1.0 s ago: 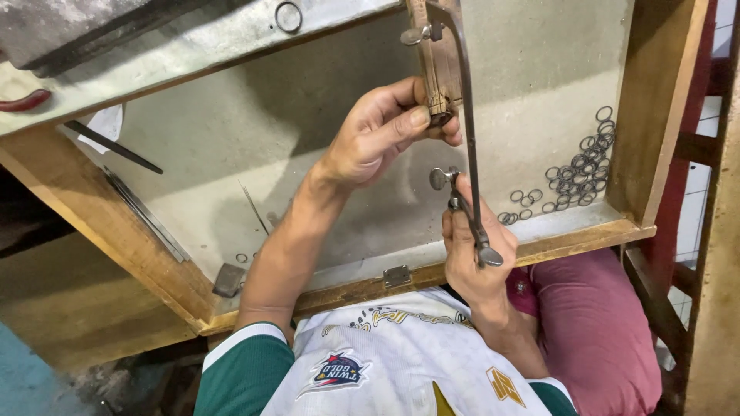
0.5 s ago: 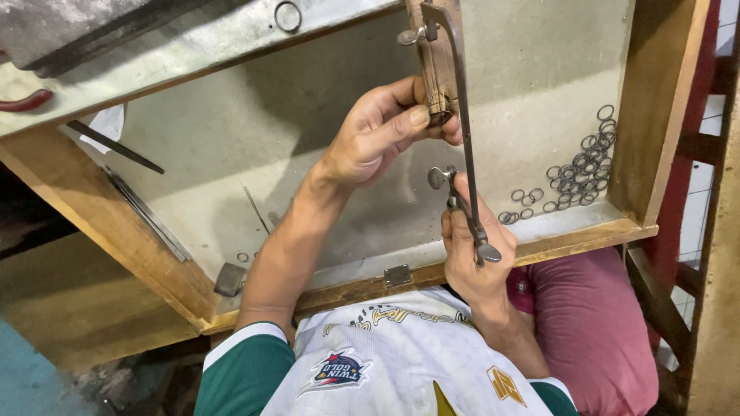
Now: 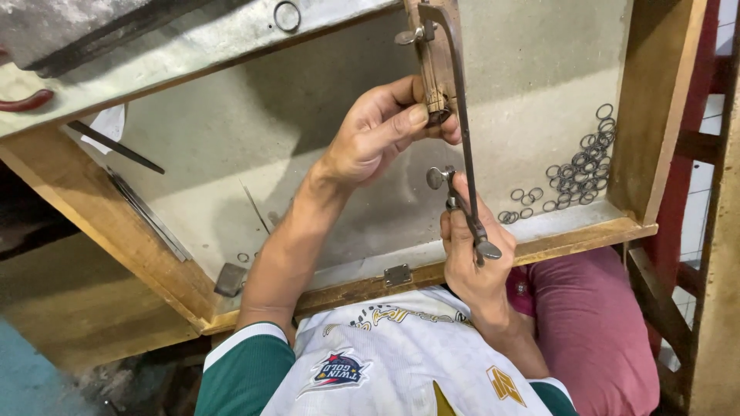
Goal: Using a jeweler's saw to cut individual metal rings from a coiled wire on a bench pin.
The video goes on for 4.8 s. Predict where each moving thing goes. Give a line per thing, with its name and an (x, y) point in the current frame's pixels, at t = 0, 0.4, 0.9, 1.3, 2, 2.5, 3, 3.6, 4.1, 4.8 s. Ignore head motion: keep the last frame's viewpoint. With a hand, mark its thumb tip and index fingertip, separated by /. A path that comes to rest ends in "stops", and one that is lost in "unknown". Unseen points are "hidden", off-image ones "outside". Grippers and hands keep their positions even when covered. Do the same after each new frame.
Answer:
jeweler's saw: (467, 144) (464, 145) (463, 144) (460, 141) (460, 158) (457, 152) (454, 128) (453, 142) (458, 151) (451, 137)
left hand: (422, 117)/(446, 114) (423, 117)/(446, 114) (424, 117)/(444, 118) (425, 117)/(444, 113) (425, 117)/(444, 109) (425, 118)/(448, 104) (426, 116)/(450, 99) (425, 115)/(443, 103) (425, 117)/(449, 99) (421, 114)/(436, 106)
right hand: (459, 212)/(463, 180) (458, 215)/(464, 181) (456, 209)/(460, 175) (455, 207)/(459, 172) (458, 216)/(459, 182) (455, 211)/(458, 177) (451, 195)/(456, 156) (453, 209)/(459, 172) (453, 207)/(460, 174) (448, 201)/(454, 165)

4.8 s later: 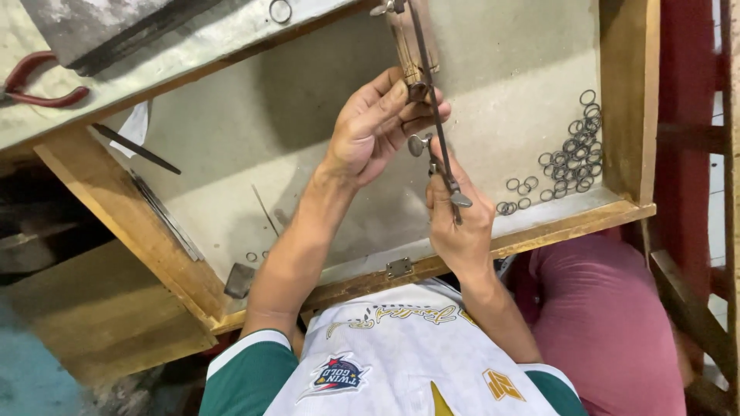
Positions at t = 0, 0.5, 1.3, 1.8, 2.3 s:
jeweler's saw: (436, 113) (443, 129) (521, 65) (503, 72) (489, 81)
small coil of metal wire: (417, 92) (426, 105) (418, 91) stops
left hand: (404, 88)/(418, 82) (410, 102)/(417, 105) (406, 92)/(413, 105) (407, 94)/(411, 100) (409, 82)/(409, 92)
right hand: (438, 175)/(441, 139) (441, 192)/(447, 158) (429, 90)/(434, 98) (426, 84)/(428, 93) (427, 87)/(432, 76)

